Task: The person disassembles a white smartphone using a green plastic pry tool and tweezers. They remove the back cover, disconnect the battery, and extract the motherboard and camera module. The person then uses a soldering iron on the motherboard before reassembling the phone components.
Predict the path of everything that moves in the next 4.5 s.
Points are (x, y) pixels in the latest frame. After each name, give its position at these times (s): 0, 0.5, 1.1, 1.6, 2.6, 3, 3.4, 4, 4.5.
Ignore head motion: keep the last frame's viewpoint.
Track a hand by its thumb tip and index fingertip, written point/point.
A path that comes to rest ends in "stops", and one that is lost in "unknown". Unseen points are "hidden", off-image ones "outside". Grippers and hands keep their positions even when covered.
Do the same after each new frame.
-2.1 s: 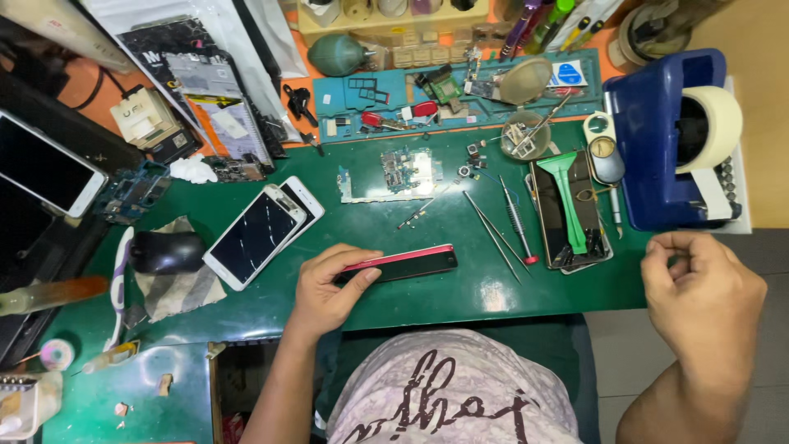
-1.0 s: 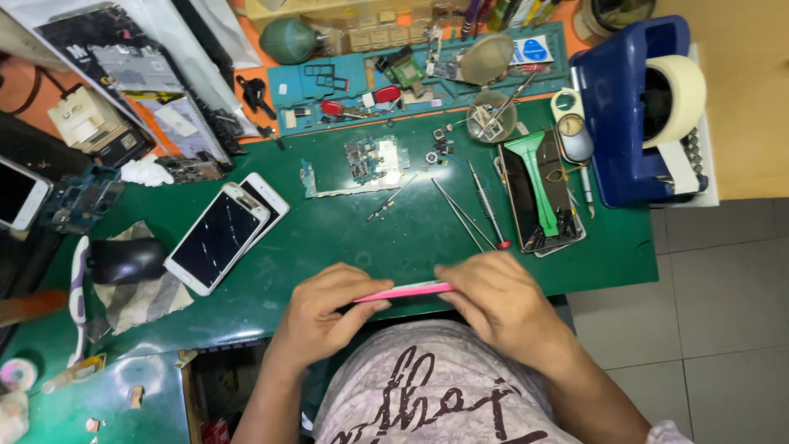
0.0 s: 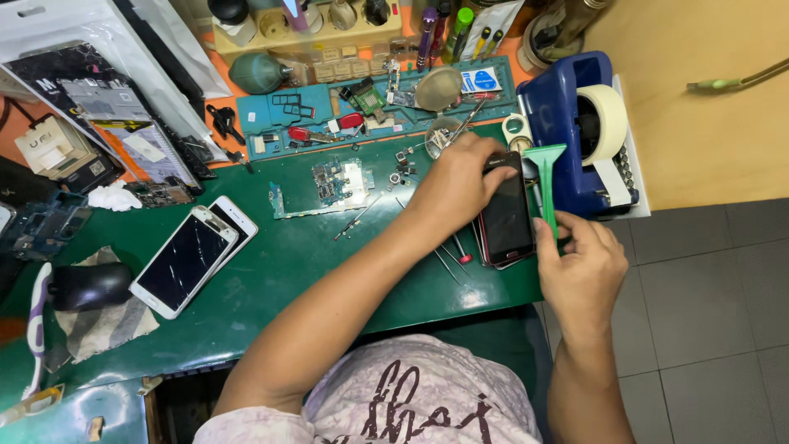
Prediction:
green plastic pry tool: (546, 187) (520, 171) stops
white smartphone with cracked screen: (184, 263) (184, 263) (184, 263) (184, 263) (196, 250) (189, 250) (271, 198) (331, 179) (330, 180)
white phone back cover: hidden hidden hidden hidden hidden hidden (242, 215) (315, 179) (309, 181)
metal tweezers: (446, 261) (446, 261) (446, 261) (422, 215) (442, 197) stops
precision screwdriver with red cap: (459, 247) (459, 247) (459, 247) (439, 212) (449, 212) stops
loose L-shaped circuit board: (328, 187) (328, 187) (328, 187) (328, 187) (328, 187) (316, 178) (279, 180) stops
left hand: (510, 171)/(505, 151) (461, 173)/(466, 163) (388, 248)/(385, 231) (428, 259)/(434, 230) (213, 281)/(145, 242) (202, 286)/(131, 248) (193, 192)/(279, 172) (289, 205)/(335, 158) (280, 210)/(330, 166)
right hand: (540, 223)/(556, 216) (462, 240)/(496, 199) (464, 237)/(483, 213) (460, 235)/(468, 240) (348, 222)/(356, 219) (337, 208)/(347, 210) (344, 211)/(353, 208) (336, 240)/(337, 197) (335, 244)/(335, 184)

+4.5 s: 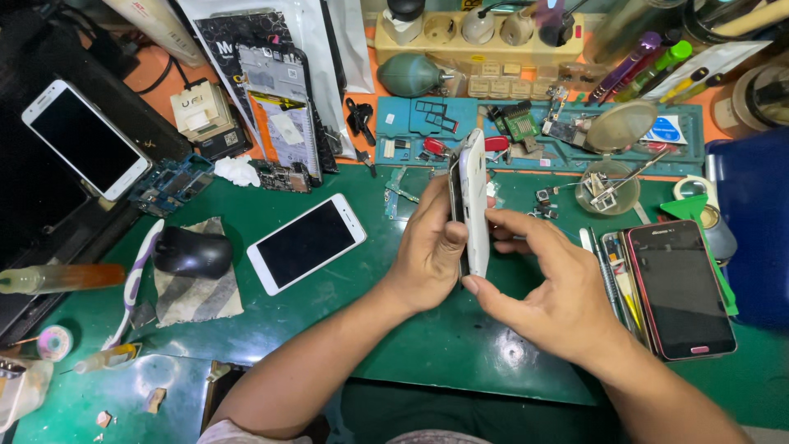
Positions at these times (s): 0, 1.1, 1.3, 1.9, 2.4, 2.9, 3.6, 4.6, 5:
white smartphone with cracked screen: (469, 206) (487, 217) (488, 217) (499, 210) (451, 205) (442, 197) (442, 198) (434, 176) (466, 213)
white phone back cover: (477, 206) (498, 216) (506, 216) (518, 210) (570, 196) (465, 303) (460, 297) stops
metal tweezers: (588, 249) (588, 249) (588, 249) (588, 249) (588, 249) (588, 249) (588, 249) (643, 283) (683, 189)
left hand: (451, 234)/(490, 192) (487, 240)/(495, 166) (495, 250)/(494, 169) (512, 268)/(499, 180) (451, 208)/(485, 164) (354, 186)/(471, 157) (399, 177)/(474, 152) (385, 159)/(460, 139) (454, 210)/(485, 172)
right hand: (472, 283)/(493, 215) (502, 264)/(505, 218) (505, 270)/(513, 222) (508, 273)/(518, 210) (576, 224)/(602, 176) (491, 303)/(490, 286) (502, 280)/(494, 253) (641, 326)/(657, 297) (636, 202)/(627, 164)

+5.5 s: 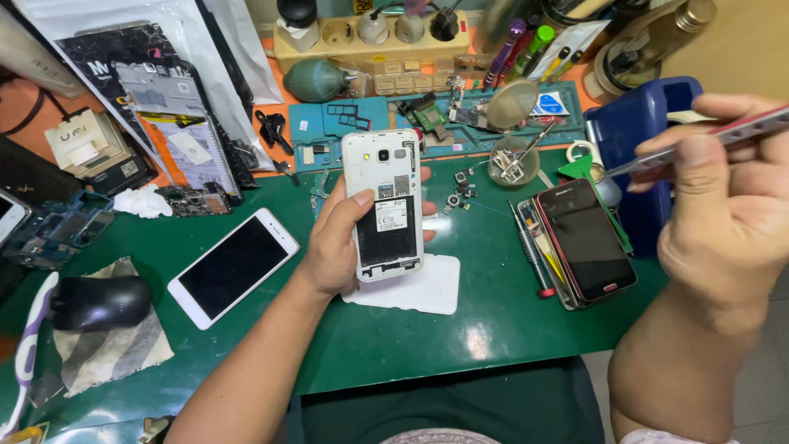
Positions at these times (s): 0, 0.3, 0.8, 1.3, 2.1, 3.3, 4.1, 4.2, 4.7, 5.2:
green plastic pry tool: (597, 197) (597, 197) (597, 197) (597, 197) (597, 197) (597, 197) (600, 193) (599, 197) (563, 312) (425, 302)
white smartphone with cracked screen: (385, 205) (379, 207) (372, 206) (374, 207) (375, 211) (370, 207) (381, 213) (387, 214) (408, 229) (402, 230)
metal tweezers: (697, 142) (615, 176) (592, 223) (577, 236) stops
precision screwdriver with red cap: (530, 249) (530, 249) (530, 249) (530, 249) (509, 238) hidden (528, 243) stops
left hand: (371, 195)/(396, 158) (367, 200)/(393, 156) (359, 196)/(390, 154) (360, 195)/(394, 159) (366, 196)/(392, 159) (355, 192)/(386, 158) (348, 189)/(403, 161) (350, 187)/(413, 166) (383, 211)/(422, 182) (384, 210)/(404, 158)
right hand: (698, 130)/(706, 113) (614, 211)/(637, 205) (588, 238)/(611, 235) (557, 259)/(576, 262) (500, 259)/(524, 243) (503, 212)/(500, 208) (603, 209)/(617, 214) (613, 215)/(615, 198) (526, 263)/(523, 245) (423, 257)/(422, 247)

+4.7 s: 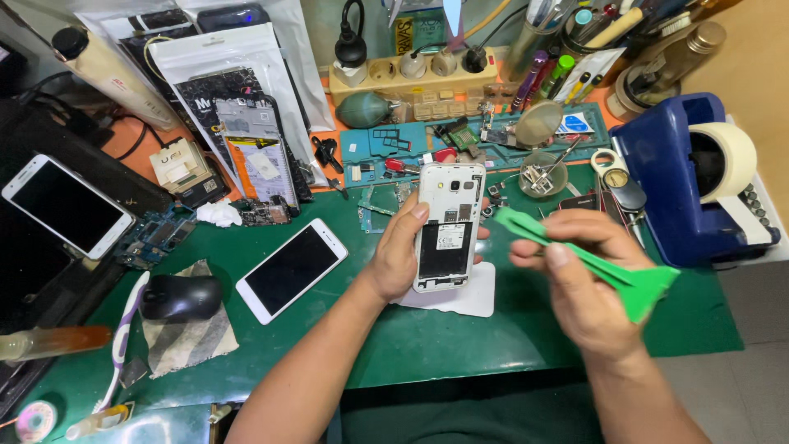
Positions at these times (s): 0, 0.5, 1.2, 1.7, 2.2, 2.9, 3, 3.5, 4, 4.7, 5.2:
green plastic pry tool: (586, 260) (472, 254) (484, 254) (490, 251) (530, 247) (485, 197) (487, 193) (513, 177) (542, 195) (446, 272) (488, 252)
white smartphone with cracked screen: (448, 227) (443, 224) (453, 229) (453, 230) (438, 216) (430, 197) (431, 195) (445, 188) (419, 208) (393, 199) (402, 192)
left hand: (426, 209)/(459, 187) (428, 205)/(445, 164) (428, 210)/(451, 183) (425, 210)/(452, 194) (411, 192)/(457, 184) (408, 193)/(422, 146) (418, 199)/(419, 147) (442, 215)/(435, 160) (366, 183)/(441, 165) (354, 175)/(417, 156) (387, 176)/(361, 131)
right hand: (556, 250)/(553, 234) (463, 247)/(462, 236) (470, 244)/(474, 229) (481, 239)/(479, 226) (524, 236)/(520, 214) (441, 201)/(438, 192) (437, 208)/(438, 195) (456, 214)/(459, 212) (479, 194)/(479, 182) (463, 296)/(455, 264) (430, 238)/(425, 213)

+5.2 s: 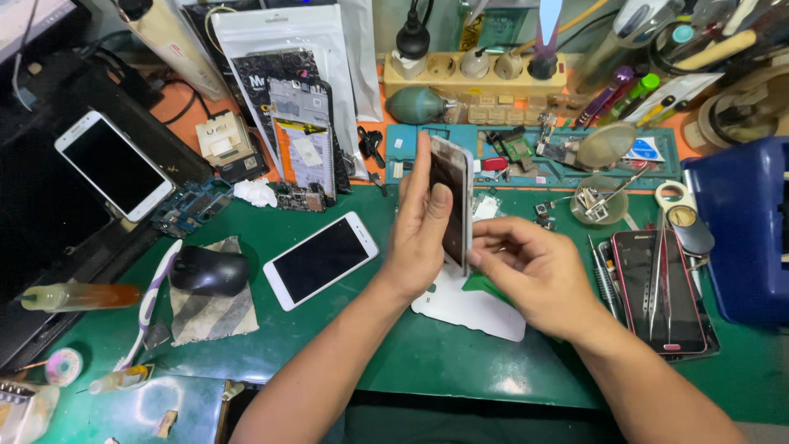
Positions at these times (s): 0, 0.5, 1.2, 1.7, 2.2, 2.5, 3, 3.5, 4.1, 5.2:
white smartphone with cracked screen: (450, 205) (462, 217) (462, 221) (482, 230) (488, 235) (493, 239) (439, 230) (503, 218) (484, 241) (474, 248)
left hand: (439, 188)/(416, 134) (496, 216)/(433, 139) (489, 224)/(433, 142) (509, 253)/(470, 151) (514, 261)/(475, 158) (515, 269)/(482, 161) (424, 201)/(452, 154) (508, 251)/(431, 138) (517, 264)/(483, 195) (511, 252)/(477, 197)
right hand: (471, 257)/(469, 229) (488, 268)/(488, 237) (482, 268)/(480, 241) (520, 236)/(520, 203) (522, 244)/(524, 210) (530, 249)/(526, 213) (434, 319)/(450, 269) (550, 234)/(548, 212) (516, 255)/(517, 207) (522, 246)/(517, 193)

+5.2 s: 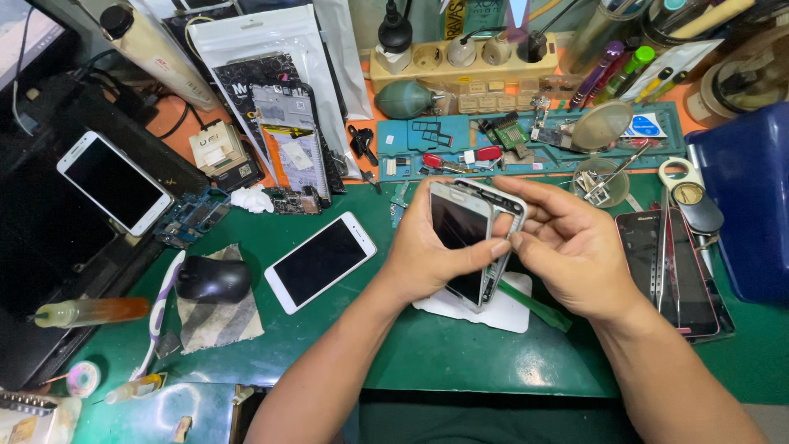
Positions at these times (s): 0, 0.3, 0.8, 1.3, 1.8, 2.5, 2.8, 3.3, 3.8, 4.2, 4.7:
white smartphone with cracked screen: (464, 242) (445, 234) (377, 210) (390, 212) (478, 195) (483, 269) (473, 272) (474, 281) (479, 275) (465, 247) (461, 244)
white phone midframe: (499, 237) (486, 230) (500, 226) (471, 305) (521, 312) stops
left hand: (499, 244)/(464, 190) (469, 224)/(444, 180) (346, 186)/(386, 148) (337, 183)/(409, 130) (451, 253)/(434, 152) (479, 236)/(506, 183) (480, 231)/(508, 186) (487, 246)/(503, 204) (488, 236)/(518, 203) (452, 206)/(495, 176) (442, 207)/(488, 166)
right hand: (512, 237)/(505, 183) (511, 230)/(507, 186) (538, 213)/(543, 152) (468, 265)/(449, 247) (538, 202)/(545, 151) (510, 226)/(509, 204) (507, 229)/(506, 217) (500, 236)/(511, 227) (517, 220)/(519, 219) (640, 198)/(627, 192) (561, 220)/(570, 229)

